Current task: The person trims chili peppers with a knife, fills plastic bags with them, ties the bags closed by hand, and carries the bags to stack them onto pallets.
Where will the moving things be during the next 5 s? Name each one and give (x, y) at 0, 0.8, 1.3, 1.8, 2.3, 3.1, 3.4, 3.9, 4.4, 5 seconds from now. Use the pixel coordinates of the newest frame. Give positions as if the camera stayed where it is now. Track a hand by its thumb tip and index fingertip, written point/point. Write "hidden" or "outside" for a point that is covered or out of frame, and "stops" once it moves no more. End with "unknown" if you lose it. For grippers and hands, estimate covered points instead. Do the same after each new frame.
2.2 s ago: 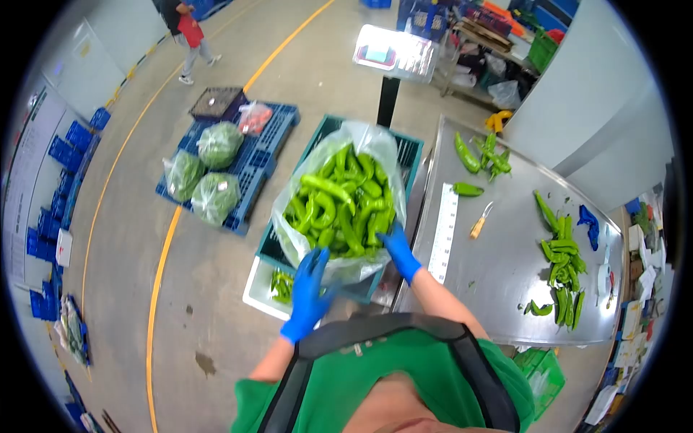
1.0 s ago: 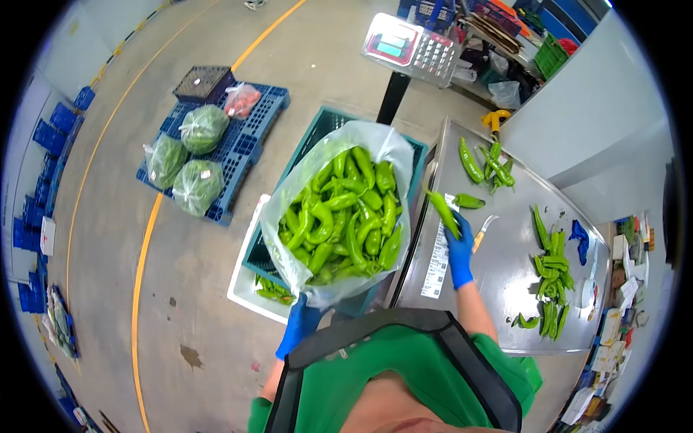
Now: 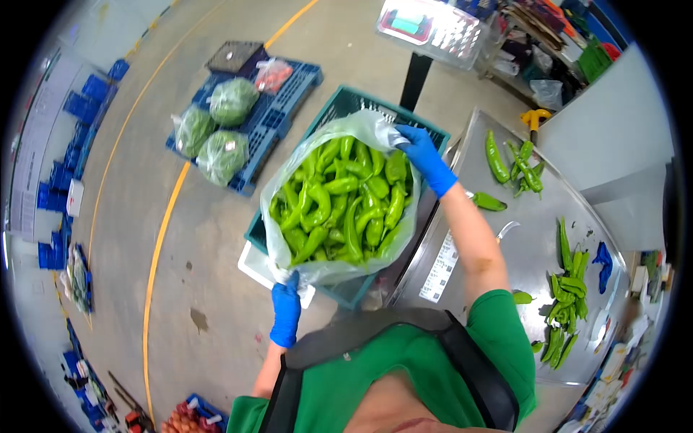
large clear bag full of green peppers: (340, 200) (329, 192) (328, 171) (333, 178) (337, 174) (337, 164) (346, 178) (343, 167) (348, 176) (347, 188)
left hand: (295, 272)/(304, 279) (261, 270)/(263, 266) (203, 212)/(212, 234) (260, 226)/(275, 209) (350, 197)/(349, 180) (329, 156)/(312, 170) (301, 173)/(296, 183) (332, 184)/(334, 165) (331, 144)/(337, 132) (274, 140)/(282, 137)
right hand: (391, 143)/(388, 131) (403, 110)/(384, 115) (427, 44)/(438, 60) (370, 134)/(364, 132) (331, 214)/(323, 205) (366, 143)/(377, 155) (381, 162)/(387, 169) (343, 181)/(332, 159) (325, 224)/(336, 220) (402, 260)/(397, 232)

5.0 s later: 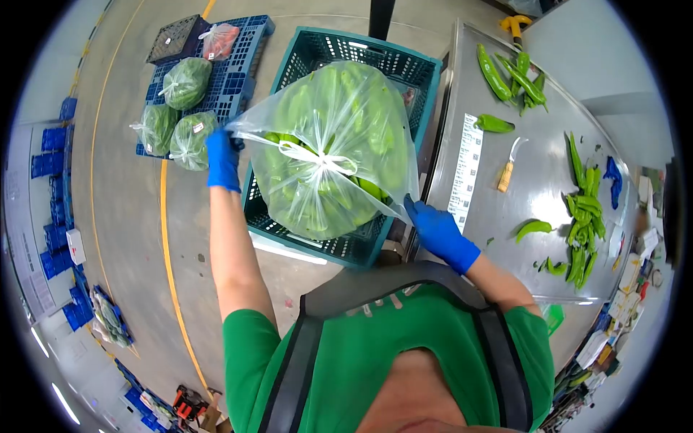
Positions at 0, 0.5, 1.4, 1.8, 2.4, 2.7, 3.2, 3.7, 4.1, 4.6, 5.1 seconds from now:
large clear bag full of green peppers: (330, 149) (337, 150) (331, 149) (331, 149) (331, 149) (331, 149) (324, 156) (316, 162) (316, 171) (262, 220) (233, 387)
strip of white labels: (466, 173) (466, 173) (464, 207) (487, 209) (475, 216) (466, 219) (427, 258) (427, 258) (427, 258) hidden hidden
small white label sticker: hidden hidden (491, 160) (494, 159) (523, 149) (492, 93) (358, 84) (348, 94) (351, 95) hidden hidden
left hand: (233, 124)/(240, 117) (243, 158)/(245, 147) (473, 186)/(473, 173) (486, 196)/(489, 170) (479, 201)/(486, 171) (478, 203)/(470, 175) (327, 266)/(328, 249) (306, 257)/(311, 245) (299, 229)/(315, 208) (274, 258)/(292, 235) (241, 373)/(243, 356)
right hand: (413, 221)/(402, 192) (416, 186)/(418, 185) (480, 233)/(494, 208) (513, 185)/(518, 172) (514, 167)/(516, 166) (496, 100)/(499, 95) (357, 104)/(352, 90) (316, 190)/(300, 161) (330, 194)/(324, 164) (301, 252)/(292, 233) outside

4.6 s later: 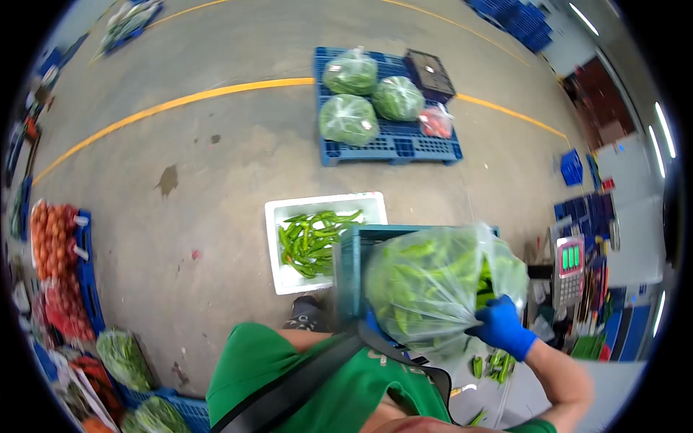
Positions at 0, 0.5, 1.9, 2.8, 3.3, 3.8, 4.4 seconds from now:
large clear bag full of green peppers: (444, 288) (353, 366) (186, 121) (201, 107) (207, 123) (211, 135) (211, 135)
small white label sticker: hidden hidden (216, 118) (222, 103) (226, 111) stops
left hand: (389, 296)/(412, 303) (257, 323)/(302, 323) (121, 255)/(129, 264) (164, 126)/(162, 132) (191, 104)/(191, 107) (176, 123)/(171, 123) (164, 142)/(166, 142)
right hand: (469, 335)/(481, 326) outside (189, 131)/(191, 131) (202, 146)/(211, 146) (206, 154)/(210, 156) (231, 161)/(237, 163) (144, 281)/(142, 284)

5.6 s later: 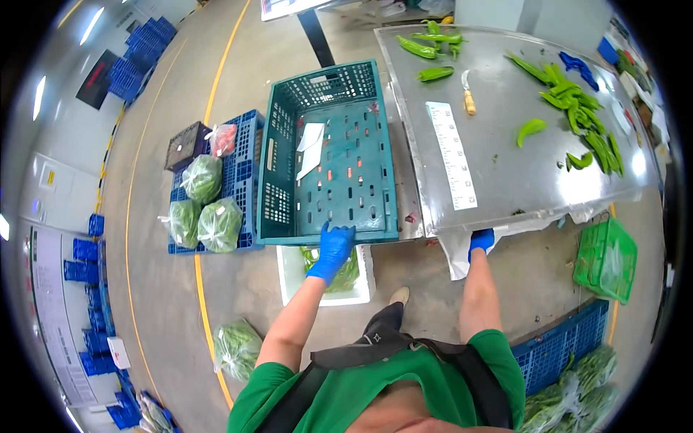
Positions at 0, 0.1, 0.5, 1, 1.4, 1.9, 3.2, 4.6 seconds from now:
thin translucent plastic bag: (459, 253) (459, 254) (443, 283) (480, 322) (528, 282) (503, 289) (603, 153) (536, 153)
left hand: (350, 243)/(353, 231) (356, 241)/(358, 232) (417, 307)/(409, 302) (464, 353)/(459, 336) (529, 323)/(525, 321) (426, 266)/(431, 264) unknown
right hand: (479, 223)/(481, 219) (478, 230)/(482, 230) (426, 326)/(423, 320) (476, 343)/(477, 331) (532, 323)/(532, 320) (556, 297)/(559, 280) (641, 123)/(635, 115) (560, 122)/(548, 107)

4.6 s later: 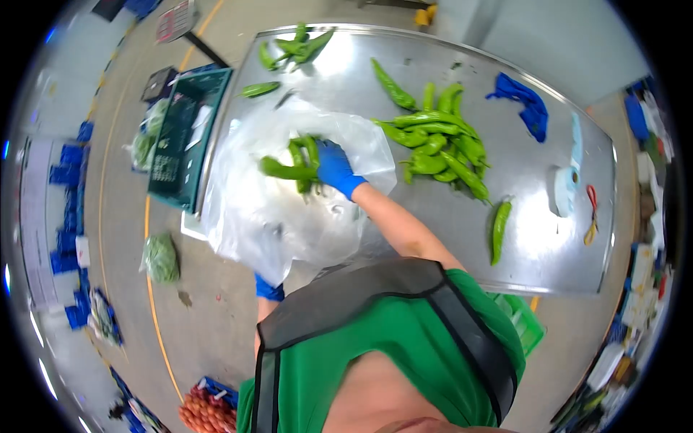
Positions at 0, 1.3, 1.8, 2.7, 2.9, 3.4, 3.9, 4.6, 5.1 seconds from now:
thin translucent plastic bag: (295, 189) (333, 176) (339, 176) (341, 155) (320, 180) (289, 175) (291, 169) stops
handful of green peppers: (297, 166) (324, 168) hidden hidden hidden hidden hidden hidden hidden
handful of green peppers: (435, 149) (443, 156) (360, 139) hidden hidden hidden hidden hidden hidden
handful of green peppers: (433, 103) (433, 103) (444, 97) (407, 177) (330, 182) (310, 163) (310, 163) (310, 163) hidden
bunch of green peppers: hidden hidden (488, 124) (488, 124) (488, 124) (442, 160) (449, 167) (455, 182) (289, 183)
left hand: (275, 238)/(264, 224) (252, 202)/(269, 155) (284, 179)/(290, 160) (354, 166)/(374, 159) (298, 181)/(298, 180) (366, 183)/(362, 181) (429, 176)/(439, 140) (411, 180)/(419, 152) (251, 183)/(279, 171)
right hand: (309, 170)/(306, 149) (465, 173)/(444, 129) (442, 77)/(463, 69) (471, 176)/(417, 121) (348, 184)/(335, 159) (488, 160)/(499, 143) (469, 201)/(466, 173) (470, 217)/(464, 189) (292, 164)/(297, 160)

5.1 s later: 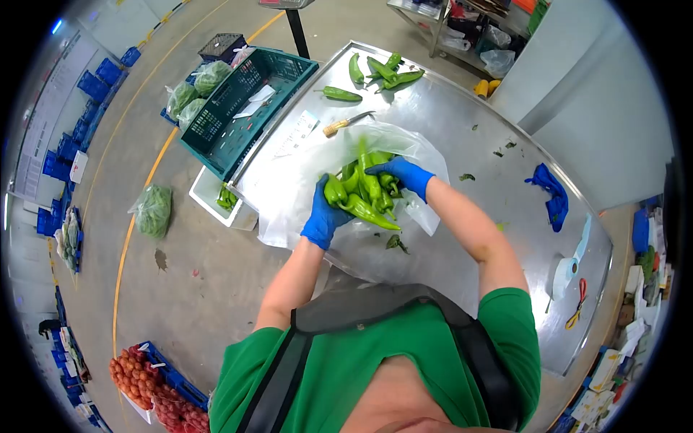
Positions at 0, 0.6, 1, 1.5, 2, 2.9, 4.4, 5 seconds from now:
curved knife with wooden handle: (344, 123) (336, 127) (382, 150) (390, 147) (442, 202) (436, 266) (500, 189) (500, 189)
bunch of green peppers: (363, 191) (334, 182) (344, 181) (347, 186) (353, 182) stops
thick green pepper: hidden hidden hidden hidden (377, 218) (396, 233) (487, 242) (484, 280)
long slender green pepper: (508, 290) (508, 290) (508, 290) (508, 290) (508, 290) (508, 290) (515, 283) (529, 263)
short bent green pepper: hidden (488, 229) (488, 229) (488, 229) (488, 229) (488, 229) (503, 232) (516, 249)
left hand: (327, 176)/(356, 176) (328, 180)/(340, 185) (319, 157)/(334, 161) (329, 196)/(341, 181) (381, 238)/(369, 213) (400, 257)/(397, 228) (486, 248)/(490, 239) (475, 272)/(491, 268)
right hand: (373, 176)/(373, 174) (332, 120)/(344, 116) (371, 140)/(360, 123) (379, 154)/(383, 146) (428, 208)/(426, 195) (444, 273)/(448, 253) (512, 276)/(515, 274) (516, 260)/(519, 253)

